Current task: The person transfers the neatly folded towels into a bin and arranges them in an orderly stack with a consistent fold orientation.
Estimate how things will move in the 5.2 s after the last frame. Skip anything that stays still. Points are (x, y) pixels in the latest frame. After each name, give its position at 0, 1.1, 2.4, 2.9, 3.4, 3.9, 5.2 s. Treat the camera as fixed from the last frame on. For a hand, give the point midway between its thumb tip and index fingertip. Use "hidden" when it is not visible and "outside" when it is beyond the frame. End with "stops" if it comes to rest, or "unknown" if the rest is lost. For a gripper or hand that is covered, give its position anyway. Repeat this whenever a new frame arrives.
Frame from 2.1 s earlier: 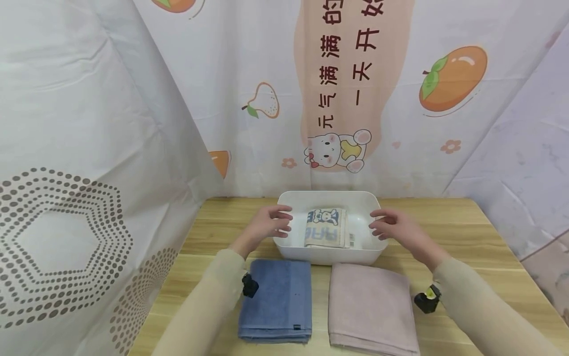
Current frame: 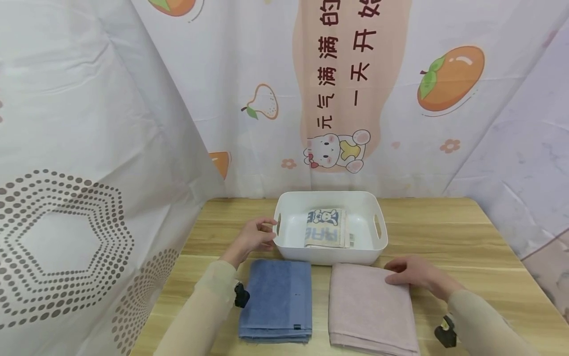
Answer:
pink folded towel: (371, 308) (371, 308) (369, 308) (367, 305) (367, 302) (363, 293) (357, 285)
left hand: (274, 232) (274, 231) (274, 231) (275, 231) (273, 232) (280, 236) (325, 262)
right hand: (386, 276) (389, 286) (384, 284) (381, 278) (380, 275) (377, 270) (373, 265)

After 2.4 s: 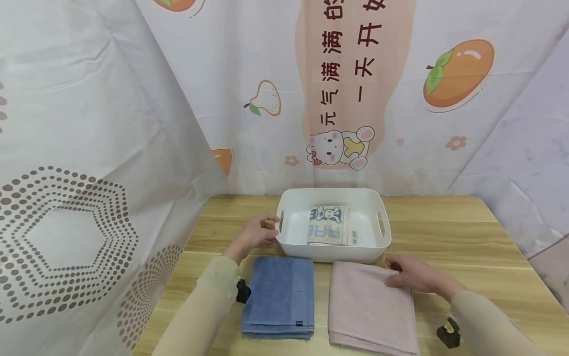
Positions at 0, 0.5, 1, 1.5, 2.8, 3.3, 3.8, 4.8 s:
pink folded towel: (372, 307) (370, 303) (369, 300) (365, 291) (360, 283) (356, 281) (356, 278) (343, 260)
left hand: (276, 229) (277, 228) (275, 229) (283, 233) (327, 260) (327, 258) (334, 265) (319, 241)
right hand: (387, 282) (384, 277) (382, 274) (379, 269) (376, 263) (375, 254) (374, 246) (375, 237)

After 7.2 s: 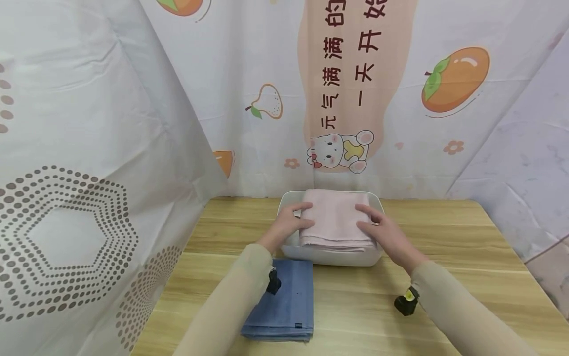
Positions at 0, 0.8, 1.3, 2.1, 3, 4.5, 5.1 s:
left hand: (312, 215) (307, 226) (305, 227) (300, 218) (265, 243) (257, 272) (258, 272)
right hand: (356, 215) (349, 220) (354, 230) (360, 223) (359, 253) (355, 292) (356, 294)

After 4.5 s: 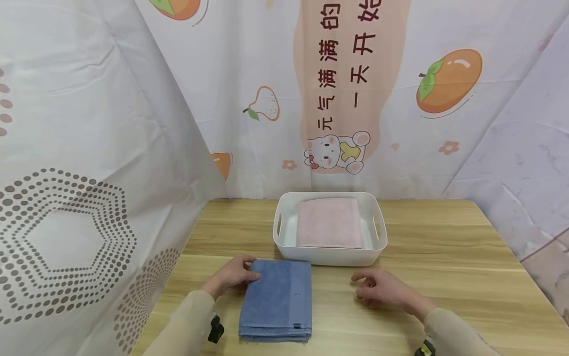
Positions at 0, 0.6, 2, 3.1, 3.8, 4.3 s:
blue folded towel: (277, 300) (277, 300) (304, 303) (326, 294) (326, 272) (327, 248)
left hand: (255, 273) (257, 273) (289, 274) (293, 270) (290, 248) (302, 230)
right hand: (353, 291) (354, 293) (332, 287) (347, 270) (356, 243) (354, 241)

